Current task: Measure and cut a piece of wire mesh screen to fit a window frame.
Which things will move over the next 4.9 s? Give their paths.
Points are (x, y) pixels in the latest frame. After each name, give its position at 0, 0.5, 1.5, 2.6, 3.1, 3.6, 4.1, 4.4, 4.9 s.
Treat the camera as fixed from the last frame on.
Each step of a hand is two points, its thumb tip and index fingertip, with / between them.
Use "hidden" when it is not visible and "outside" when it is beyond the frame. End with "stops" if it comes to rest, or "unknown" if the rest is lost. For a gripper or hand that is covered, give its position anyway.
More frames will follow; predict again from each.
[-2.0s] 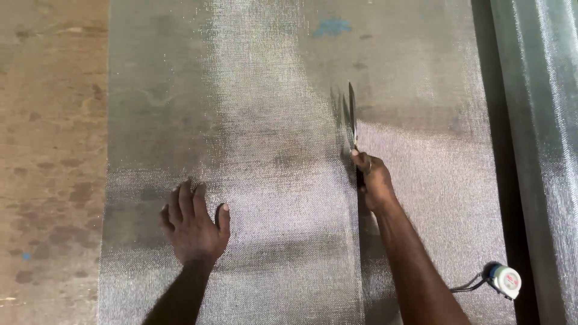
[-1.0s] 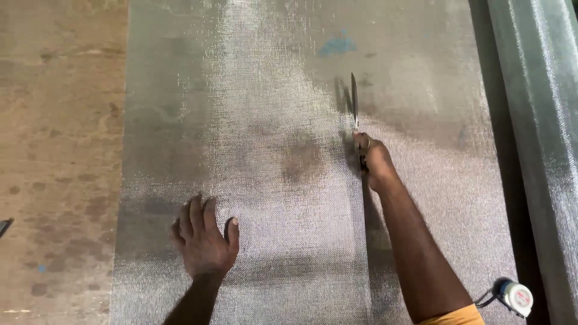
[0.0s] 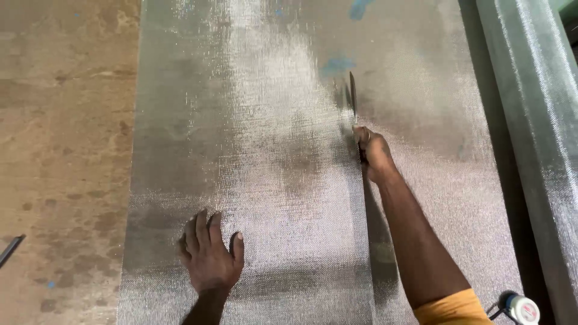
metal scissors with brass handles: (355, 119) (357, 120) (360, 96) (363, 79) (363, 74) (364, 75) (394, 105) (445, 252) outside
wire mesh piece: (247, 176) (247, 173) (251, 165) (254, 164) (253, 162) (254, 160) (249, 152) (250, 147) (256, 189)
left hand: (236, 234)/(215, 215) (236, 231)/(213, 213) (239, 230)/(216, 211) (240, 230)/(218, 210) (240, 227)/(217, 209) (241, 228)/(218, 209) (238, 223)/(215, 201) (237, 216)/(212, 191) outside
right hand: (360, 130)/(354, 138) (357, 129)/(350, 139) (360, 106)/(351, 116) (360, 86)/(353, 91) (367, 82)/(358, 91) (361, 85)/(356, 90) (398, 117)/(393, 135) (456, 273)/(439, 280) outside

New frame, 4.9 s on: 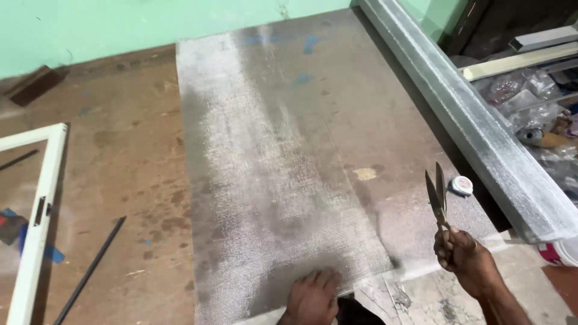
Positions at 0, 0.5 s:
metal scissors with brass handles: (441, 218) (384, 147)
wire mesh piece: (266, 162) (254, 115)
left hand: (333, 305)/(335, 272) (213, 216)/(199, 201)
right hand: (453, 227)/(453, 244) (390, 156)/(385, 168)

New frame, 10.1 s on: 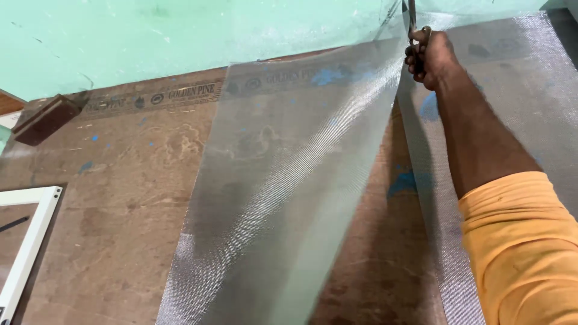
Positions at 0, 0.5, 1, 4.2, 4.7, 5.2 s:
metal scissors with brass handles: (413, 27) (426, 37) (475, 311) outside outside outside
wire mesh piece: hidden hidden (255, 259) hidden outside outside
right hand: (417, 31)/(418, 49) (424, 47)/(423, 57) outside outside outside unknown

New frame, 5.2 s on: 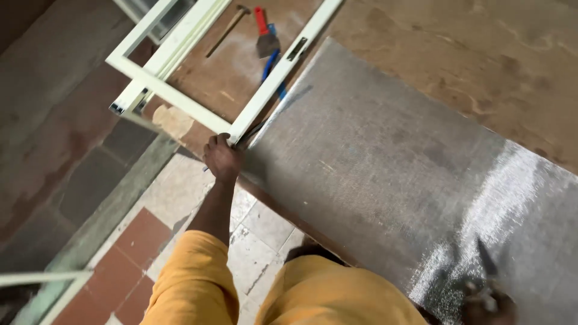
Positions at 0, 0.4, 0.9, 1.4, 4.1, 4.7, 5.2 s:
metal scissors with brass handles: (454, 270) (397, 209) (348, 154) (230, 76) (222, 91) stops
white and blue tape measure: hidden hidden hidden hidden (328, 204) (230, 156) (202, 155)
long black strip: (271, 116) (268, 140) (206, 65) (224, 29) stops
left hand: (243, 145)/(229, 136) (233, 174)/(225, 172) (175, 115)/(172, 105) (234, 83)/(239, 76) (304, 212)/(318, 200) (243, 183)/(257, 163) (225, 119)/(229, 112)

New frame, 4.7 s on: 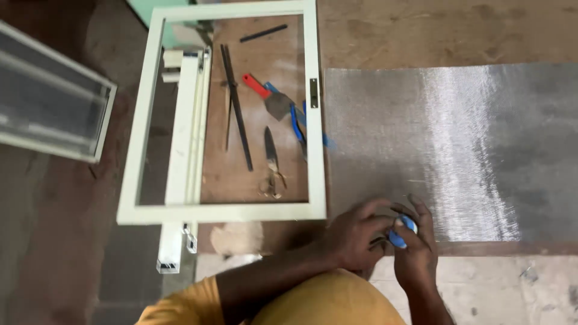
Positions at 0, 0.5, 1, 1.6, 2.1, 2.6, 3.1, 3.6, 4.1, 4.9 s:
white and blue tape measure: (403, 231) (347, 247) (324, 282) (294, 193) (295, 186) (271, 227) (267, 240) (267, 243) (266, 245) (264, 235)
left hand: (387, 245)/(391, 218) (302, 186)/(304, 178) (250, 174)/(253, 149) (235, 209)/(244, 186) (232, 214)/(239, 189) (223, 207)/(230, 182) (223, 209)/(231, 186) (222, 210)/(230, 187) (220, 211)/(229, 188) (218, 213)/(227, 192)
right hand: (395, 225)/(405, 200) (343, 251)/(352, 233) (319, 262)/(318, 266) (294, 176)/(294, 184) (295, 169)/(296, 174) (272, 209)/(272, 215) (271, 223)/(268, 225) (273, 225)/(269, 225) (270, 228)/(268, 229) (264, 217)/(267, 223)

